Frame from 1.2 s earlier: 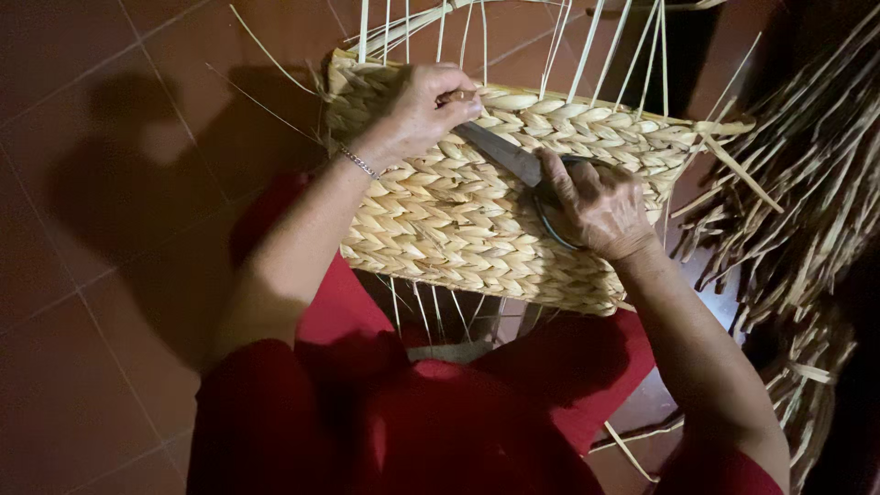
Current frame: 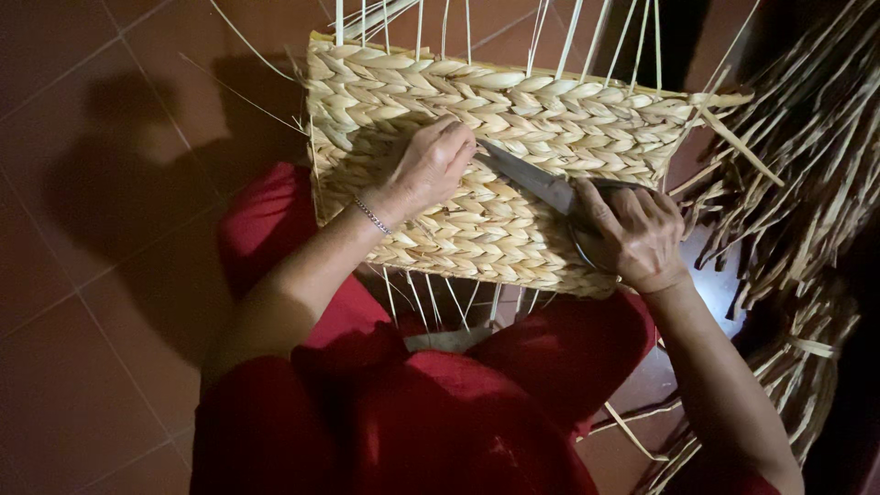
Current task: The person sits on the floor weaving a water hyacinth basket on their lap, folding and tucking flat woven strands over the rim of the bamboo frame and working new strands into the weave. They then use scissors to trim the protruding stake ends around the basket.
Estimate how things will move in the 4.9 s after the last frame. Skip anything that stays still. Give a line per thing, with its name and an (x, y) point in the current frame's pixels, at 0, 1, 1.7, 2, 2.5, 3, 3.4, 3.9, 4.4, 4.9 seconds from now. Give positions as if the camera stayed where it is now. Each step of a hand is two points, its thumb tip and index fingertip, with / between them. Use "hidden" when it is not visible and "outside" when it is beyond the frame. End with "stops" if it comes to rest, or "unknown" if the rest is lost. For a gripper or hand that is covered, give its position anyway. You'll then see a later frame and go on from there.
large metal scissors with dark handles: (561, 195) (626, 234) (594, 238) (587, 235) (552, 230) (534, 223) (560, 224) (561, 248) (545, 247) (545, 247)
left hand: (468, 142)/(464, 147) (462, 170)/(463, 164) (498, 164)/(490, 174) (436, 146)/(433, 150) (446, 193)/(444, 187) (447, 190)/(441, 194) (435, 196)/(429, 198) (445, 231)/(440, 235) (453, 218)/(447, 220) (437, 220)/(432, 229)
right hand: (579, 217)/(578, 177) (635, 265)/(643, 223) (603, 265)/(612, 225) (599, 261)/(603, 220) (566, 256)/(565, 213) (542, 249)/(543, 203) (575, 251)/(574, 206) (578, 270)/(573, 229) (559, 269)/(553, 226) (556, 265)/(558, 224)

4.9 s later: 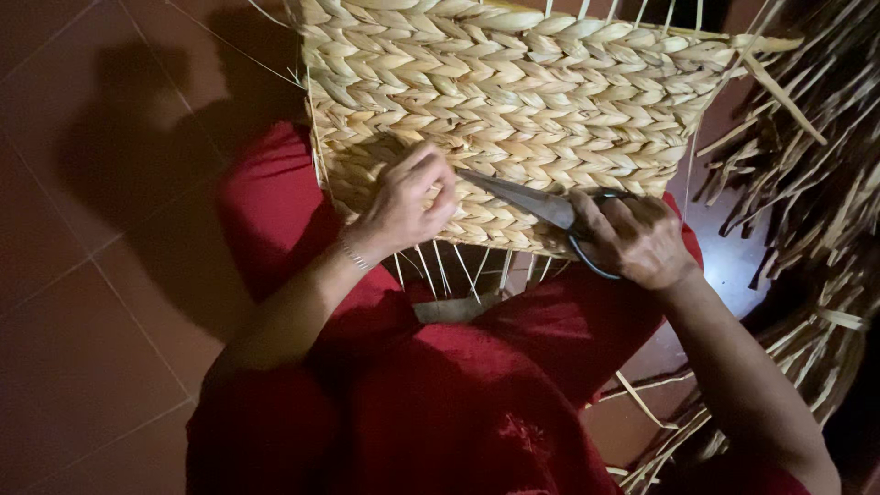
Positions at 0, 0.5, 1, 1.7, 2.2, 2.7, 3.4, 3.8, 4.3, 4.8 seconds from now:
large metal scissors with dark handles: (561, 212) (574, 213) (501, 193) (492, 195) (489, 192) (522, 193) (539, 199) (516, 162) (596, 170) (585, 181)
left hand: (445, 183)/(440, 193) (426, 184)/(433, 170) (426, 151)/(423, 151) (432, 149)/(427, 149) (423, 138)/(417, 143) (424, 129)/(416, 138) (415, 138)/(425, 138) (387, 72)/(387, 76) (296, 84)/(290, 69) (429, 88)/(431, 97)
right hand: (572, 232)/(576, 187) (593, 236)/(589, 192) (526, 221)/(513, 168) (514, 217)/(498, 170) (519, 212)/(495, 167) (542, 214)/(526, 167) (556, 226)/(553, 183) (541, 199)/(537, 145) (598, 203)/(613, 157) (589, 215)/(604, 168)

